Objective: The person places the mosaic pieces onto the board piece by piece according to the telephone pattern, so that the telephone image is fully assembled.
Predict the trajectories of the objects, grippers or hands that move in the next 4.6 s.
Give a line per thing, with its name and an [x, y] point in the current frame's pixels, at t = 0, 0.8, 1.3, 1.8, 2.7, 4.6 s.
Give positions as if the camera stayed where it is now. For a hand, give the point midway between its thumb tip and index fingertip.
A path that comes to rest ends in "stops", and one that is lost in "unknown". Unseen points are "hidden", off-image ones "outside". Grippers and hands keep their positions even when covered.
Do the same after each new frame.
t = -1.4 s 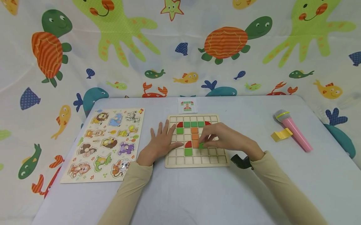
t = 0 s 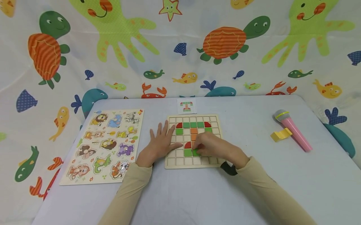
green square mosaic tile: hidden hidden [243, 164] [243, 164] [242, 163] [204, 152]
right hand: [191, 153] [191, 153] [198, 156] [231, 160] [238, 166] [200, 152]

